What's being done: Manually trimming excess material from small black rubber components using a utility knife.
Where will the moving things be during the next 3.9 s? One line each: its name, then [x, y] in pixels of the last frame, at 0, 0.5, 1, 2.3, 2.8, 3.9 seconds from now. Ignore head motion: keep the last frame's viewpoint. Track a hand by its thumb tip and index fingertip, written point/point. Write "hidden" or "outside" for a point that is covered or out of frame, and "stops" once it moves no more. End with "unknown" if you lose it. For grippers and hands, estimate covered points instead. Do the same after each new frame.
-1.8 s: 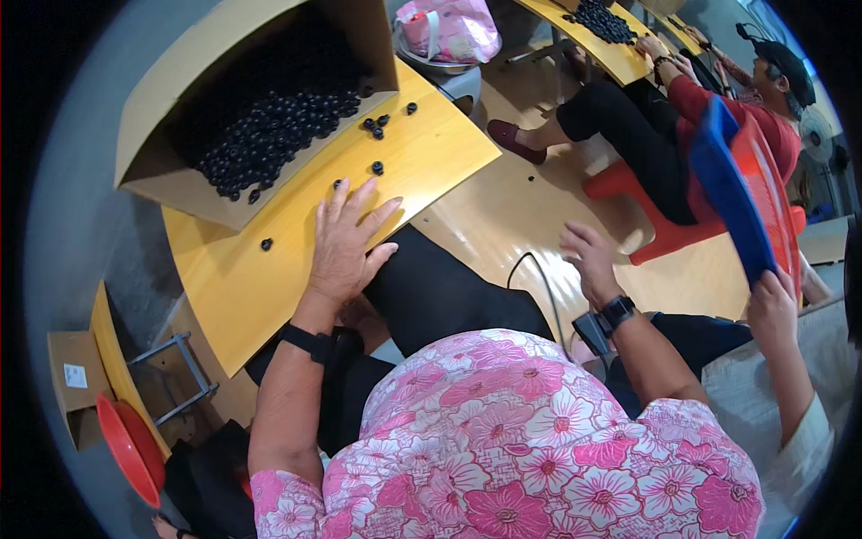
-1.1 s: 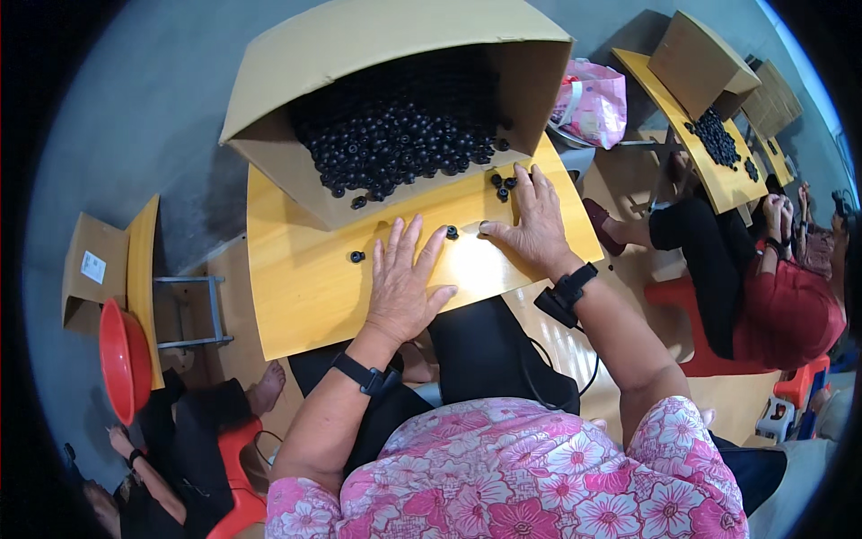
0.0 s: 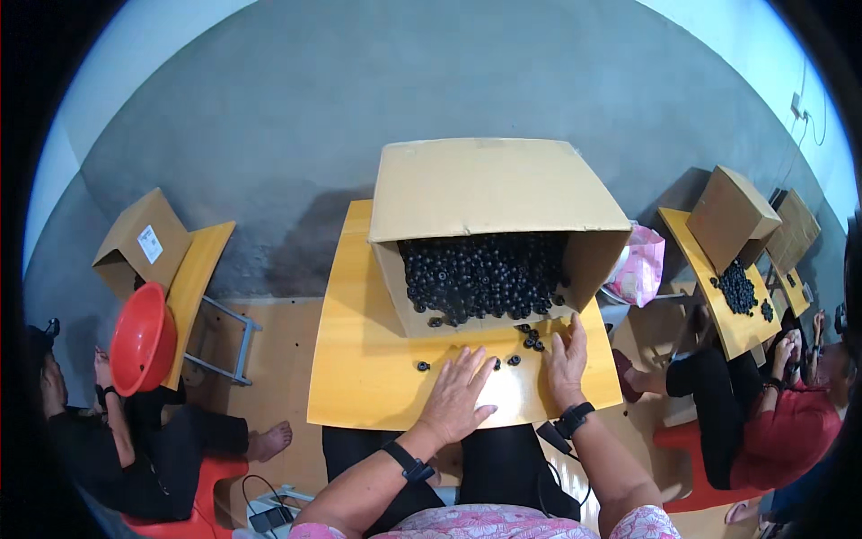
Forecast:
left hand: [492, 405]/[489, 359] [432, 365]/[412, 325] [443, 361]/[422, 323] [432, 347]/[412, 307] [432, 346]/[412, 306] [411, 361]/[405, 330]
right hand: [554, 336]/[572, 314] [574, 318]/[589, 289] [582, 317]/[595, 290] [568, 313]/[581, 288] [570, 315]/[581, 290] [578, 325]/[582, 310]

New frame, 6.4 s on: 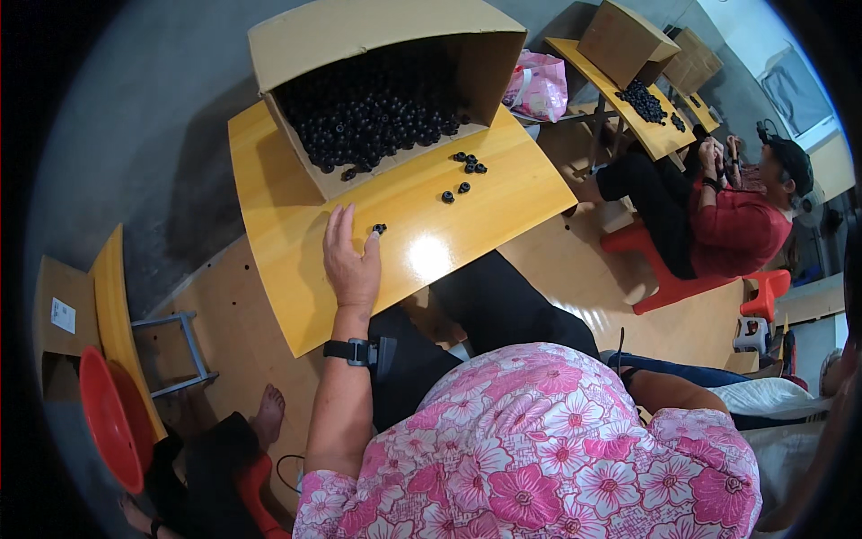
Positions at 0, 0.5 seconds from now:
right hand: [815, 429]/[816, 429] [809, 395]/[812, 382]

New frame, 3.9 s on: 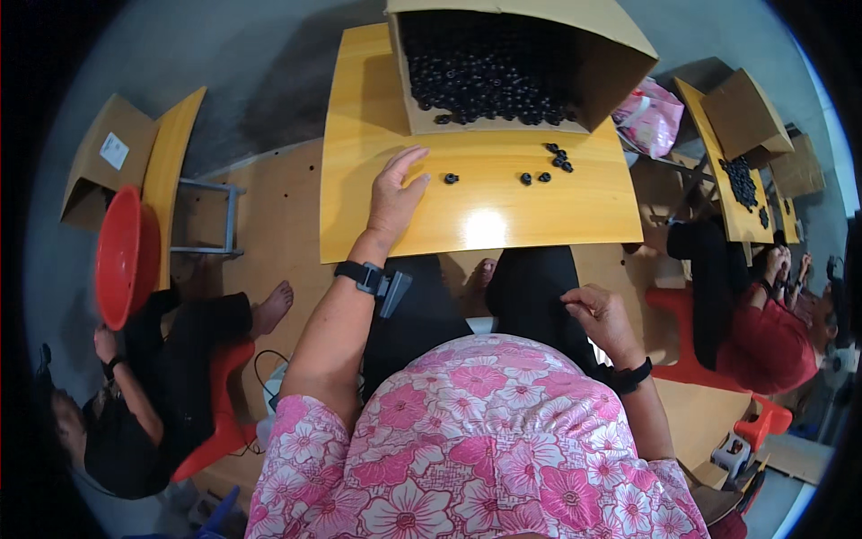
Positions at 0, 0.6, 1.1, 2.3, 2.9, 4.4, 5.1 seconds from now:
small black rubber component: [450, 178] [449, 182] [464, 176] [388, 185] [406, 206] [598, 340] [600, 338]
left hand: [427, 179]/[425, 152] [456, 190]/[453, 167] [466, 184]/[459, 165] [381, 187]/[395, 177] [395, 206]/[404, 193] [576, 316]/[589, 290] [573, 302]/[587, 282]
right hand: [571, 308]/[567, 300] [575, 252]/[577, 228] [559, 194]/[575, 160] [568, 186]/[579, 165] [565, 182]/[578, 163] [587, 324]/[601, 312] [594, 329]/[608, 332]

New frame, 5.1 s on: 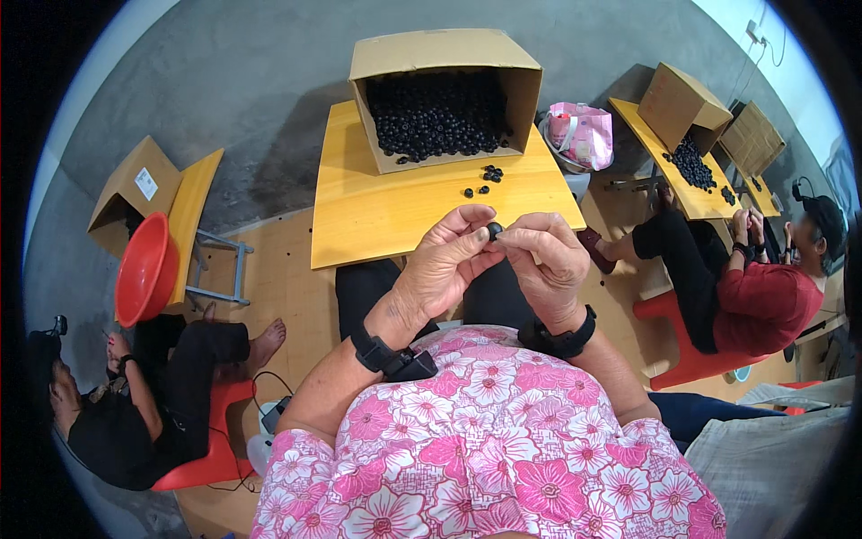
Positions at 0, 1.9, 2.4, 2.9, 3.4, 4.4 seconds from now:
small black rubber component: [493, 232] [505, 251] [502, 250] [500, 245] stops
left hand: [480, 229]/[489, 214] [502, 260]/[504, 218] [500, 257]/[502, 217] [494, 251]/[499, 216] [493, 248]/[499, 215] [489, 245]/[495, 221]

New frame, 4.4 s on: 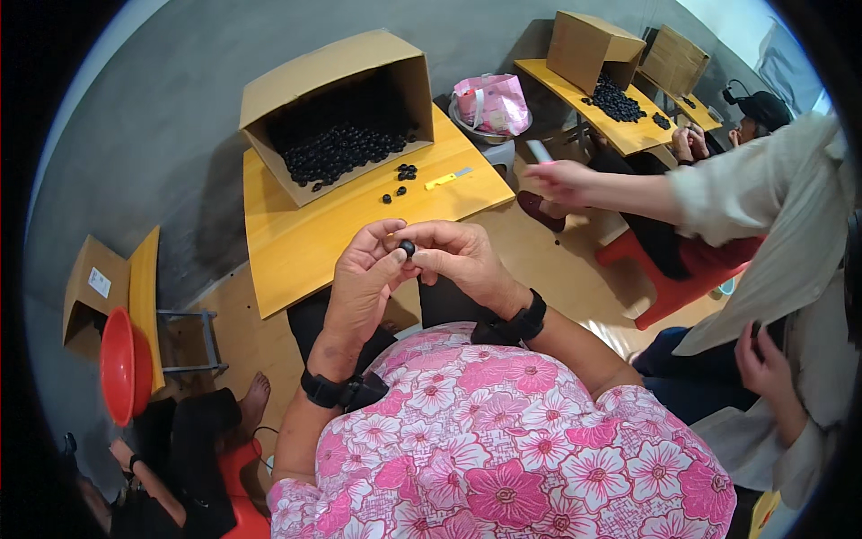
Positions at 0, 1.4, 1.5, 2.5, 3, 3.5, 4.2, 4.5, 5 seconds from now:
small black rubber component: [407, 248] [399, 257] [399, 256] [384, 242] stops
yellow utility knife: [447, 178] [440, 194] [440, 194] [403, 242] [414, 224] [414, 240] [407, 248] stops
left hand: [401, 251]/[401, 224] [393, 260]/[396, 246] [393, 260]/[396, 246] [376, 247]/[382, 233] [365, 248]/[373, 232] [366, 252]/[375, 235] stops
right hand: [416, 254]/[399, 238] [450, 187]/[445, 187] [450, 187]/[445, 187] [413, 256]/[404, 243] [415, 243]/[401, 230] [403, 250]/[401, 237] [398, 263]/[398, 237] stops

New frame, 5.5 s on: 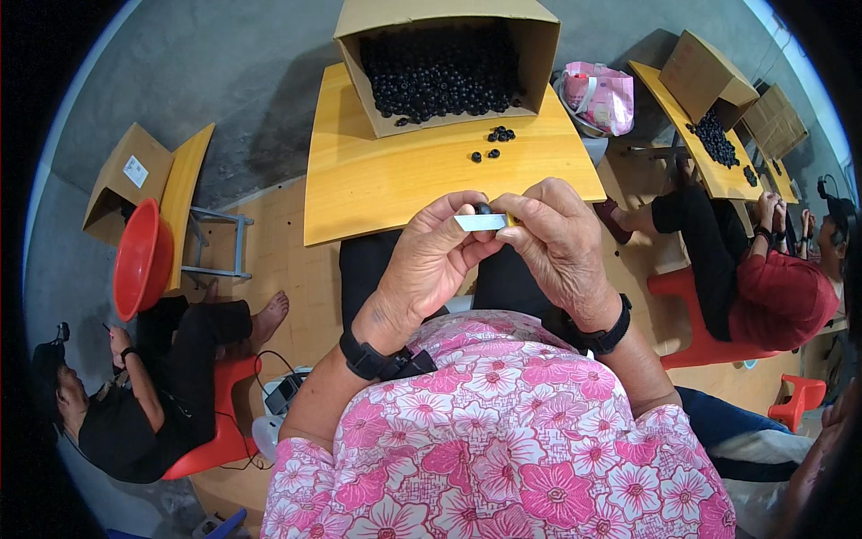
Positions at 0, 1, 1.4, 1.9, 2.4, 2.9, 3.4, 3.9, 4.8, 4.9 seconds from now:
yellow utility knife: [506, 221] [522, 192] [509, 212] [510, 223] [508, 221] [511, 220] [512, 220] [510, 219] [537, 196] [537, 196]
right hand: [501, 236]/[503, 204] [521, 203]/[522, 185] [505, 222]/[505, 201] [504, 234]/[506, 206] [501, 234]/[503, 203] [503, 232]/[507, 204] [505, 232]/[510, 202] [505, 231]/[509, 204] [510, 213]/[507, 212] [510, 212]/[507, 212]

